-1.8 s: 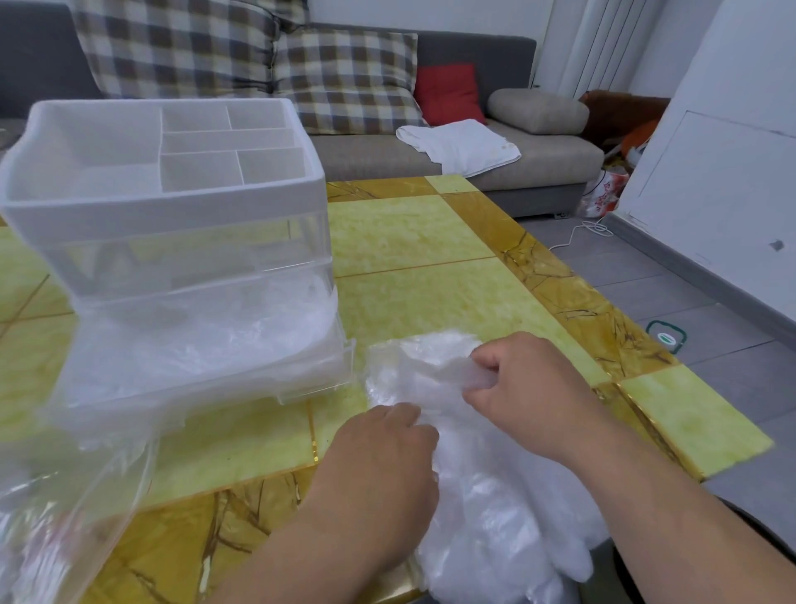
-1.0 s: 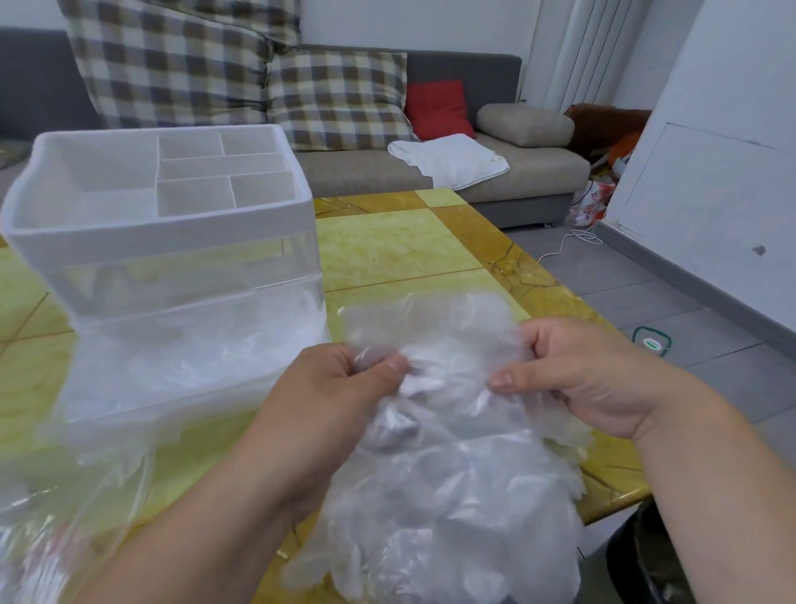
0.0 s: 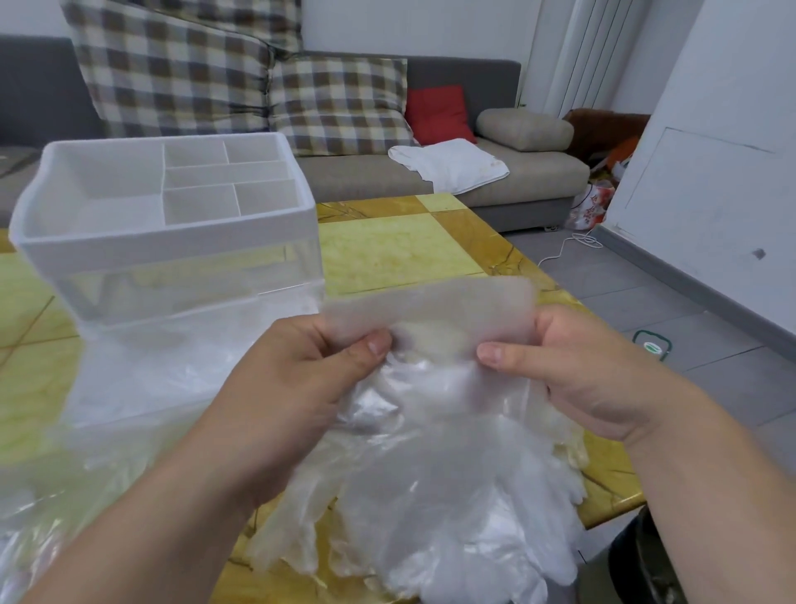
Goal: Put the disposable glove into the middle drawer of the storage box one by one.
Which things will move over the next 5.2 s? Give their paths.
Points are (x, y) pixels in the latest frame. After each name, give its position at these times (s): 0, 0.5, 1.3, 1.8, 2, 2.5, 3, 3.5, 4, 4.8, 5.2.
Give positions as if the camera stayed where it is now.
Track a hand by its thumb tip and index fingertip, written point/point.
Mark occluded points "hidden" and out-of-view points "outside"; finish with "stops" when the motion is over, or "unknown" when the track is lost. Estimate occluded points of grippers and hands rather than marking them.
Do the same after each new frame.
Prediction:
clear disposable plastic glove: (429, 423) (445, 472) (466, 499) (455, 488) (459, 486) (465, 450) (484, 454) (463, 441) (456, 437) (470, 455) (463, 433)
left hand: (407, 351)/(405, 352) (409, 410)/(415, 423) (414, 450)/(382, 466) (413, 448)/(383, 468) (413, 442)/(381, 460) (422, 387)/(433, 416) (433, 385)/(452, 391) (410, 368)/(423, 367) (415, 357)/(429, 384) (439, 420)/(462, 369) (411, 394)/(463, 377)
right hand: (478, 363)/(456, 347) (466, 346)/(466, 371) (458, 390)/(451, 383) (456, 400)/(440, 370) (454, 380)/(460, 388) (484, 367)/(475, 364) (490, 387)/(498, 387) (492, 409)/(473, 393) (528, 378)/(508, 322) (499, 441)/(456, 310) (489, 326)/(471, 312)

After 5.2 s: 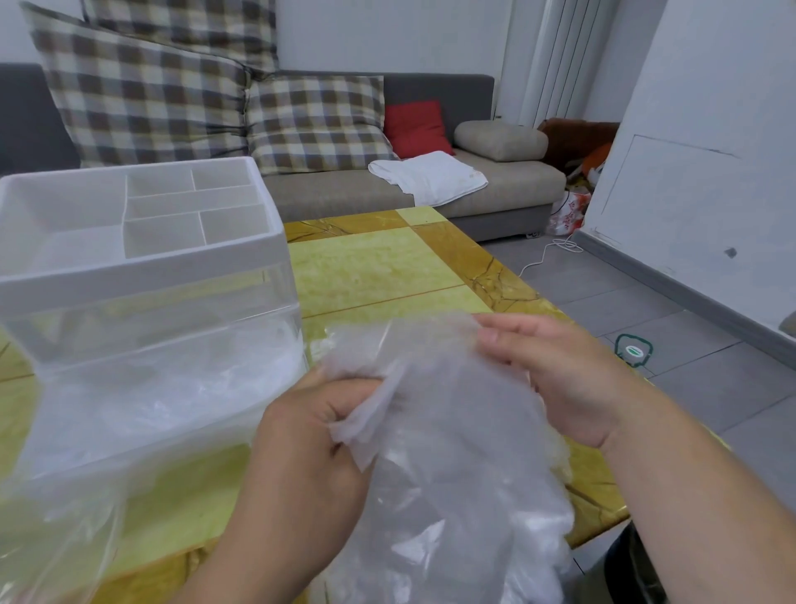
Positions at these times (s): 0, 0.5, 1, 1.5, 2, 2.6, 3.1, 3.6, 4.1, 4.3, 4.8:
clear disposable plastic glove: (442, 461) (446, 465) (429, 465) (427, 460) (412, 468) (363, 502) (319, 492) (292, 479) (278, 314) (226, 276) (173, 350)
left hand: (386, 423)/(435, 406) (395, 404)/(419, 412) (397, 396)/(383, 362) (392, 414)/(376, 411) (346, 372)/(320, 271) (352, 400)/(320, 418) (314, 398)/(285, 413) (246, 412)/(212, 424) (178, 267)/(172, 311) (159, 257)/(162, 290) (72, 354)/(55, 393)
right hand: (465, 345)/(448, 331) (458, 399)/(448, 373) (446, 382)/(441, 370) (466, 370)/(452, 362) (425, 379)/(441, 387) (436, 429)/(416, 403) (375, 449)/(353, 390) (359, 401)/(329, 337) (347, 267)/(355, 209) (272, 227)/(257, 176) (220, 372)/(197, 388)

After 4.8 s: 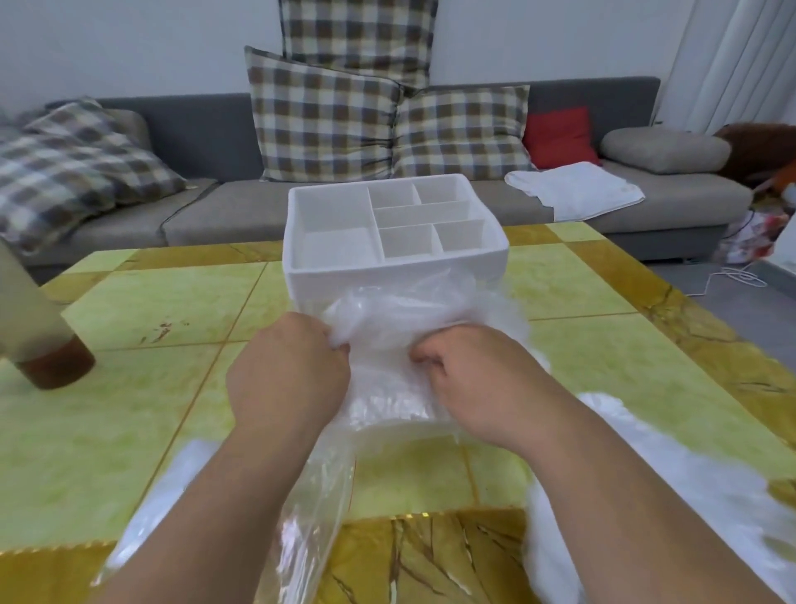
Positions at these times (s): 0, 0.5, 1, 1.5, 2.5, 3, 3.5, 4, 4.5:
clear disposable plastic glove: (404, 342) (385, 356) (404, 369) (402, 371) (412, 392) (413, 388) (415, 371) (429, 372) (432, 375)
left hand: (332, 334)/(323, 363) (337, 366)/(328, 377) (362, 376)/(391, 354) (351, 376)/(378, 361) (364, 368)/(398, 355) (375, 376)/(405, 364) (416, 393)/(393, 372) (422, 406)/(393, 371) (415, 404)/(392, 364)
right hand: (442, 369)/(417, 378) (429, 400)/(396, 386) (415, 400)/(386, 371) (429, 399)/(411, 379) (409, 401)/(390, 387) (425, 391)/(407, 388) (434, 384)/(435, 383) (457, 413)/(432, 385) (473, 392)/(437, 360)

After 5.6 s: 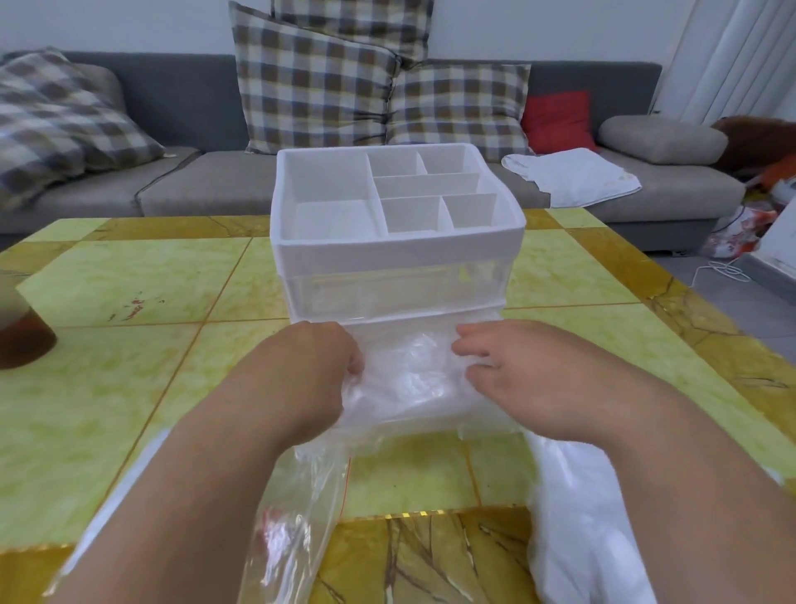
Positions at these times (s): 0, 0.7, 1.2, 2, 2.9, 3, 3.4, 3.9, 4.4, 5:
clear disposable plastic glove: (410, 371) (412, 368) (436, 358) (407, 364) stops
clear disposable plastic glove: hidden hidden hidden (653, 543) (653, 543) (653, 543) (654, 539) (659, 538) (697, 551) (703, 557)
left hand: (323, 380)/(369, 359) (331, 375)/(368, 332) (409, 376)/(398, 404) (599, 501)/(598, 481) (601, 514)/(606, 483) (599, 513)/(607, 484) (599, 510)/(607, 482) (596, 509)/(605, 481) (625, 480)/(634, 450) (639, 432)/(638, 442)
right hand: (476, 356)/(456, 359) (514, 390)/(463, 372) (495, 419)/(449, 387) (672, 440)/(660, 414) (621, 415)/(628, 381) (618, 421)/(626, 407) (614, 424)/(615, 380) (629, 421)/(637, 427) (650, 430)/(631, 441) (667, 458)/(648, 403)

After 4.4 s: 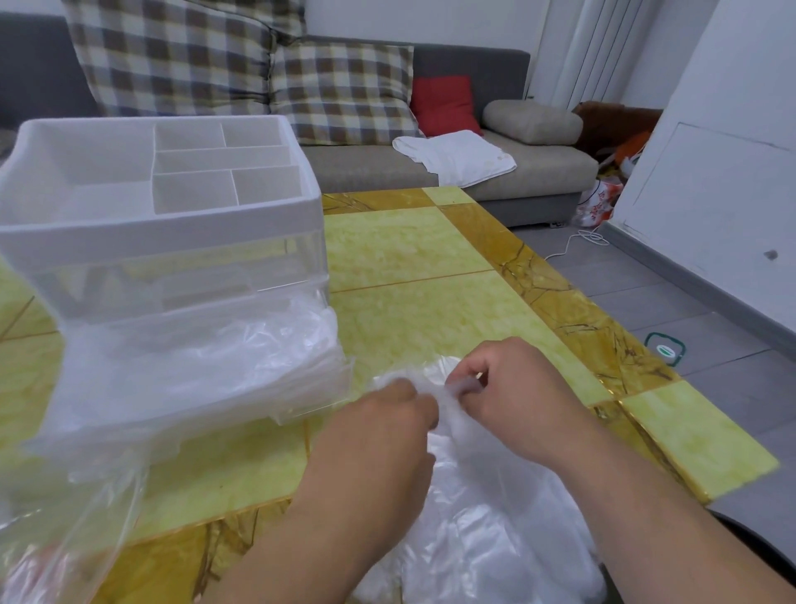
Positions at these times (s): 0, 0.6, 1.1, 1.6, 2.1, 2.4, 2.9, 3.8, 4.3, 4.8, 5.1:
clear disposable plastic glove: (485, 486) (473, 492) (482, 443) (471, 435) (477, 434) (481, 451) (428, 489) (305, 289) (181, 268) (166, 328) (169, 344)
left hand: (433, 434)/(442, 405) (439, 388)/(442, 397) (461, 370)/(404, 304) (413, 348)/(423, 357) (358, 303)/(361, 293) (510, 399)/(454, 275) (411, 384)/(342, 416) (205, 223)/(208, 270) (113, 283)/(102, 334) (95, 333)/(67, 362) (121, 342)/(77, 361)
right hand: (467, 384)/(447, 397) (461, 407)/(443, 359) (505, 371)/(488, 352) (494, 372)/(481, 346) (532, 367)/(511, 366) (477, 362)/(480, 366) (455, 398)/(461, 392) (429, 281)/(441, 212) (231, 322)/(228, 317) (246, 356)/(210, 331) (226, 381)/(211, 342)

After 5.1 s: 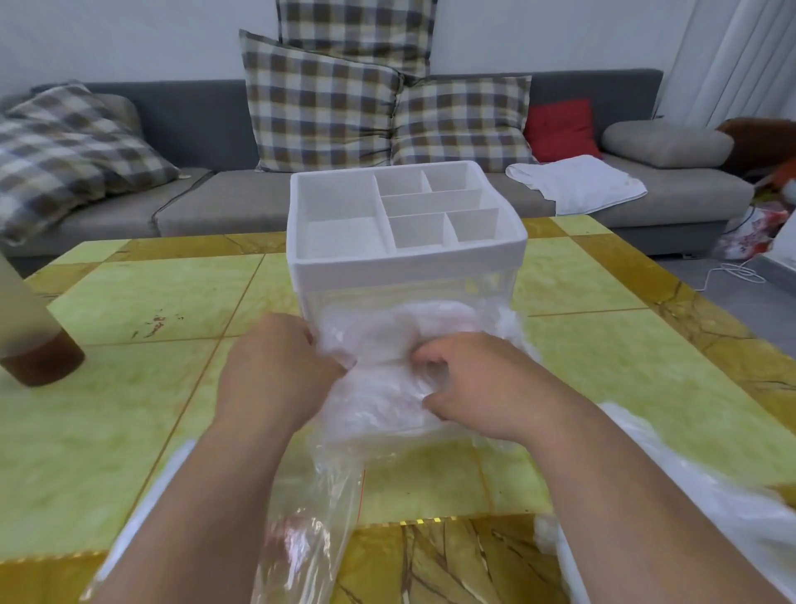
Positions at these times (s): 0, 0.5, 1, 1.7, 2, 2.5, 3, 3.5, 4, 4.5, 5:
clear disposable plastic glove: (398, 361) (409, 371) (421, 378) (438, 378) (447, 371) (436, 371) (432, 370) (433, 371) (425, 377) (441, 380) (423, 376)
left hand: (347, 354)/(323, 367) (362, 389)/(379, 383) (366, 383)/(400, 364) (427, 401)/(423, 354) (434, 403)/(417, 348) (440, 413)/(418, 362) (406, 372)/(405, 343) (378, 378)/(372, 352) (377, 384)/(384, 358) (404, 385)/(408, 366) (605, 398)/(604, 410)
right hand: (427, 398)/(408, 361) (430, 385)/(404, 360) (448, 395)/(401, 356) (473, 352)/(414, 337) (491, 443)/(462, 411) (464, 387)/(464, 392) (459, 371)/(451, 370) (483, 366)/(470, 379) (448, 397)/(396, 361) (479, 361)/(415, 340) (701, 417)/(678, 412)

